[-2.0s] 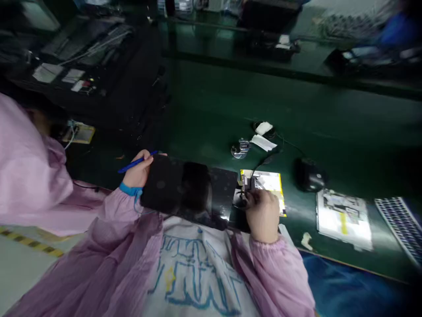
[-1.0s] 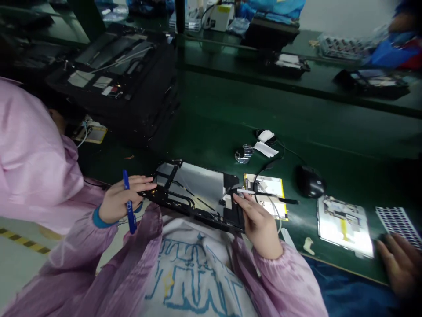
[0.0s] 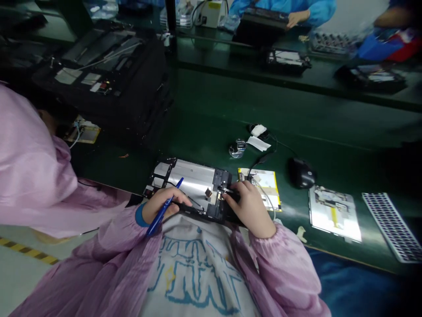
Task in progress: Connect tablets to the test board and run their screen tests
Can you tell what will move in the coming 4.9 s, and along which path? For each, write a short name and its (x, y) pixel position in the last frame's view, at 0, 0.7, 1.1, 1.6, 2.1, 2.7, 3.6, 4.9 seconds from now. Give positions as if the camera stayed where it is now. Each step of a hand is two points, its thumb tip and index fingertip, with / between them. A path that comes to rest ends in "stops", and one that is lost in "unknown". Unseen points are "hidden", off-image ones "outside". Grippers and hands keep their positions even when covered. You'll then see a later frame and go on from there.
blue pen: (145, 200) (161, 193) (173, 196) (181, 199) (194, 202) (189, 195) (115, 187) (96, 190)
black tablet screen assembly: (190, 188) (192, 183) (191, 185) (191, 186) (191, 186) (191, 186) (191, 147) hidden
black tablet screen assembly: (100, 60) (100, 60) (100, 60) (100, 60) (100, 60) (100, 60) (100, 60) (80, 65)
right hand: (223, 194)/(228, 191) (207, 194)/(204, 189) (209, 192)/(207, 188) (240, 159)/(237, 162) (236, 155)/(237, 155) (211, 202)/(214, 201) (194, 168)/(190, 154) (127, 30)/(137, 49)

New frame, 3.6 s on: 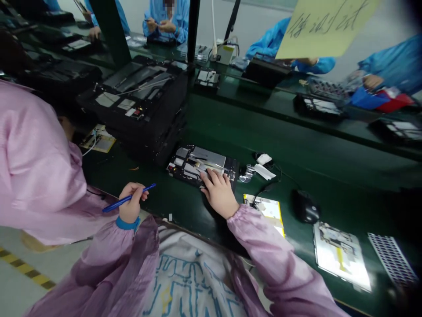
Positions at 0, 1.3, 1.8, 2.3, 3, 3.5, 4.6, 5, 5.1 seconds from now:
blue pen: (129, 198) (114, 201) (60, 118) (33, 124) (81, 130) hidden (164, 193) (157, 192) (154, 190)
black tablet screen assembly: (203, 167) hidden (189, 106) stops
black tablet screen assembly: (135, 88) (125, 92) (119, 91) (109, 89) (171, 66) (208, 196) (199, 210) (195, 210) (194, 210)
left hand: (142, 186)/(142, 190) (126, 187)/(129, 181) (73, 101)/(53, 98) (73, 114)/(34, 108) (100, 120)/(82, 114) unknown
right hand: (204, 187)/(201, 173) (165, 67)/(169, 80) (173, 79)/(176, 83) (168, 62)/(170, 63) (218, 87)/(220, 82) (252, 191)/(259, 189) (208, 215)/(211, 209) (209, 212)/(207, 212) (207, 214)/(207, 216)

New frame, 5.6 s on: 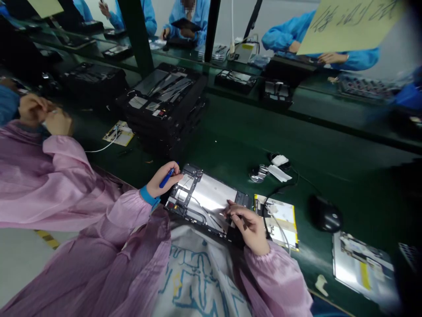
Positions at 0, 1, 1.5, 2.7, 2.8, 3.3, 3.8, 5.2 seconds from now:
blue pen: (167, 178) hidden hidden (261, 204) (259, 202) (259, 200) (258, 203) (261, 207)
black tablet screen assembly: (206, 205) (216, 193) (220, 205) (229, 202) stops
right hand: (233, 215)/(230, 216) (278, 199)/(237, 197) (258, 220)/(252, 206) (280, 217)/(276, 211) (271, 223)/(268, 216) (258, 224)/(263, 212) (258, 224)/(266, 207) (264, 220)/(266, 207)

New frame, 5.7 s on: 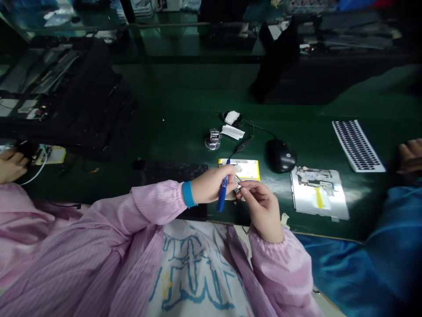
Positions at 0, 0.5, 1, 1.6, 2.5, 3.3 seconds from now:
blue pen: (224, 187) (218, 184) (219, 184) (213, 182) (125, 175) (115, 178)
black tablet screen assembly: (174, 189) (174, 189) (174, 189) (174, 189) (165, 194) (164, 194)
left hand: (238, 188)/(229, 186) (221, 179)/(219, 182) (219, 179)/(220, 184) (223, 178)/(213, 178) (135, 170)/(126, 170) (131, 168)/(125, 171)
right hand: (240, 188)/(238, 186) (230, 190)/(226, 185) (229, 192)/(224, 182) (227, 190)/(224, 182) (229, 180)/(228, 170) (190, 192)/(199, 169)

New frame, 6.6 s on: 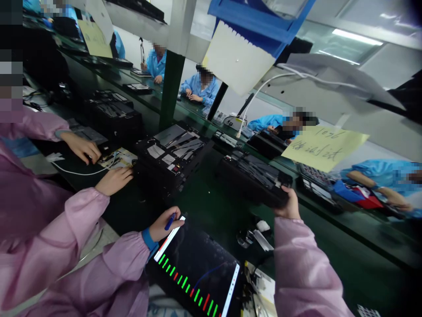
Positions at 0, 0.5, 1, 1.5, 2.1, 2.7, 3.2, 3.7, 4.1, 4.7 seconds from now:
black tablet screen assembly: (196, 269) (192, 267) (197, 257) (197, 266) (198, 270) (196, 268) (199, 271) (202, 269) (206, 271) (208, 266)
clear protective film: hidden hidden hidden hidden hidden hidden hidden hidden (206, 269) outside
left hand: (185, 221)/(176, 220) (182, 222)/(175, 220) (183, 217)/(177, 217) (184, 220)/(179, 219) (184, 221)/(179, 220) (183, 217)/(178, 215) (185, 219)/(177, 218) (192, 234)/(181, 220) (189, 233)/(180, 219) (189, 221)/(181, 213)

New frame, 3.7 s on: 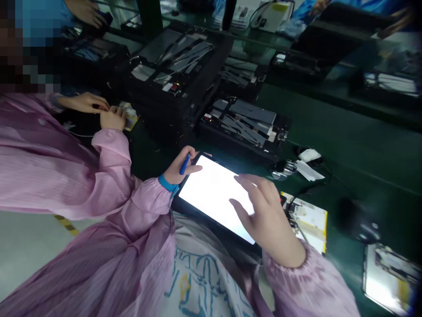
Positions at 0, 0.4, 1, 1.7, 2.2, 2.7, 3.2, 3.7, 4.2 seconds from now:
blue pen: (185, 165) (183, 163) (184, 157) (183, 155) (184, 157) (183, 157) (178, 155) (182, 156) (184, 157)
black tablet screen assembly: (221, 199) (226, 200) (229, 197) stops
clear protective film: hidden (226, 198) (227, 239) (289, 215) (272, 206) (254, 196) (228, 194) hidden hidden
left hand: (206, 168)/(192, 159) (201, 168)/(190, 158) (202, 158)/(192, 153) (201, 158)/(194, 153) (201, 159)/(192, 156) (203, 157)/(193, 155) (199, 150)/(191, 154) (202, 154)/(194, 154) (203, 156)/(195, 155)
right hand: (234, 198)/(231, 178) (218, 177)/(210, 182) (258, 256)/(249, 252) (338, 205)/(335, 212) unknown

